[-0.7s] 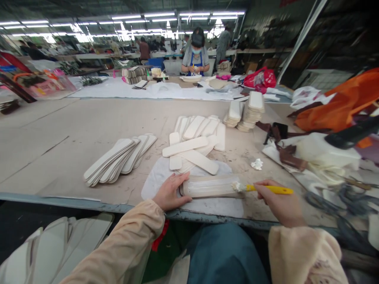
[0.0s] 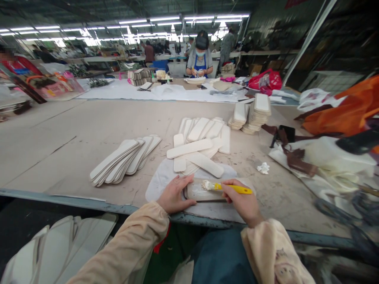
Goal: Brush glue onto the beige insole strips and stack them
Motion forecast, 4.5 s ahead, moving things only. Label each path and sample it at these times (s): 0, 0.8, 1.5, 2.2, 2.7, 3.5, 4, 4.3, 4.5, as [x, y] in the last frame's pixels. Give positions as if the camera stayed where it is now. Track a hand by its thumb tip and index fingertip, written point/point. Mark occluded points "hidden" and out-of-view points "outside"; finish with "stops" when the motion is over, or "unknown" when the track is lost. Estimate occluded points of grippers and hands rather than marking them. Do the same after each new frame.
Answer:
yellow-handled glue brush: [226, 188] [215, 191] [283, 193] [265, 199] [226, 202] [225, 193] [234, 191] [276, 195] [284, 195]
right hand: [223, 183]/[222, 186] [211, 187]/[210, 188] [275, 187]/[273, 187] [257, 195]/[255, 193] [224, 198]/[220, 200] [218, 188]/[217, 189] [233, 188]/[230, 189] [272, 191]/[267, 192] [278, 190]/[273, 191]

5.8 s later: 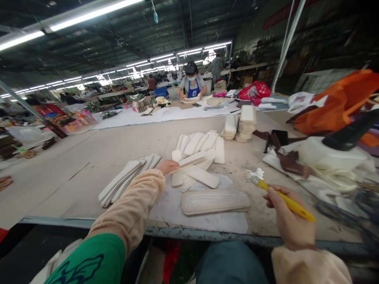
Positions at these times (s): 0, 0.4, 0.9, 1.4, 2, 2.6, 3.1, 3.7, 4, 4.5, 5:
yellow-handled glue brush: [278, 196] [282, 195] [274, 198] [254, 190] [248, 192] [246, 190] [235, 198] [248, 194] [253, 197] [265, 198] [269, 195]
beige insole strip: [215, 200] [215, 200] hidden hidden hidden hidden hidden [216, 197] [225, 192] [236, 192] [234, 192]
off-white insole strip: [189, 159] [183, 154] [223, 205] [214, 198] [211, 199] [210, 199] [206, 199] [215, 195] [225, 190] [235, 189] [233, 190]
left hand: [178, 168]/[178, 169] [172, 158]/[174, 159] [202, 204]/[204, 197] [190, 197]/[188, 192] [188, 197]/[187, 192] [187, 196]/[186, 195] [186, 195]/[185, 195] [197, 187]/[194, 176] [214, 173]/[207, 159] [230, 174]/[222, 168] [215, 168]/[210, 166]
right hand: [269, 188]/[269, 187] [273, 188]/[272, 184] [255, 192]/[272, 193] [239, 189]/[250, 189] [236, 191]/[244, 190] [237, 191]/[240, 189] [229, 201]/[229, 200] [234, 198]/[242, 194] [237, 198]/[247, 199] [246, 198]/[257, 198] [249, 199]/[260, 196]

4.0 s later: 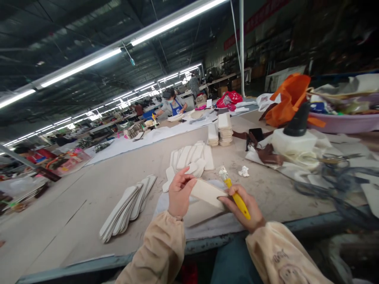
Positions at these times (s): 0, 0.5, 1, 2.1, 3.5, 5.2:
yellow-handled glue brush: [235, 194] [243, 192] [246, 189] [250, 188] [245, 194] hidden
beige insole strip: [209, 195] [217, 192] [216, 193] [206, 191] [205, 198] hidden
off-white insole strip: [208, 193] [216, 191] [214, 191] [205, 190] [208, 196] hidden
left hand: [196, 181]/[190, 170] [210, 179]/[205, 175] [198, 177]/[195, 176] [178, 186]/[176, 182] [185, 188]/[184, 186] unknown
right hand: [222, 199]/[231, 197] [229, 196]/[238, 194] [231, 196]/[241, 191] [234, 190]/[245, 188] [230, 193]/[240, 190] unknown

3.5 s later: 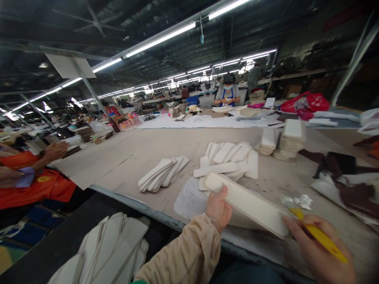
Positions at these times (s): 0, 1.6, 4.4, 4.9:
off-white insole strip: [246, 204] hidden [146, 171] [146, 171]

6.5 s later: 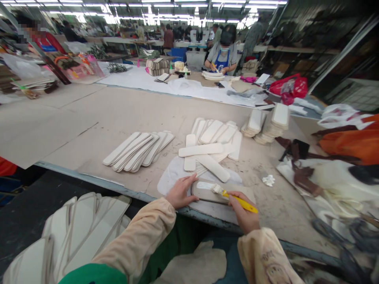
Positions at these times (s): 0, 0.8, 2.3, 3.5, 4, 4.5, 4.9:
yellow-handled glue brush: [235, 200] [250, 204] [283, 213] [288, 222] [289, 224] [291, 225] [292, 226]
off-white insole strip: [190, 153] [190, 153] [190, 153] [190, 153] [191, 155] [193, 156] [179, 146]
left hand: [198, 200]/[197, 174] [198, 201]/[198, 177] [197, 199]/[198, 177] [197, 199]/[198, 179] [190, 172]/[191, 167] [180, 146]/[182, 146] [166, 143]/[164, 147]
right hand: [230, 195]/[228, 194] [245, 200]/[243, 198] [276, 207]/[272, 204] [280, 215]/[278, 211] unknown

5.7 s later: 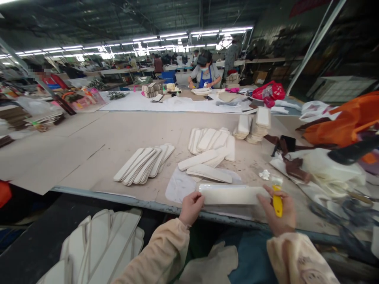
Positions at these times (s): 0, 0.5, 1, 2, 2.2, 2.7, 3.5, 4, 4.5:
yellow-handled glue brush: [270, 194] [264, 188] [261, 191] [258, 192] [258, 192] [259, 192] stops
off-white insole strip: [233, 195] [227, 189] [227, 191] [225, 191] stops
left hand: [205, 197]/[204, 198] [193, 190]/[191, 185] [201, 194]/[197, 187] [199, 193]/[197, 189] [199, 192]/[195, 185] [198, 191]/[196, 184] [198, 191]/[197, 185] stops

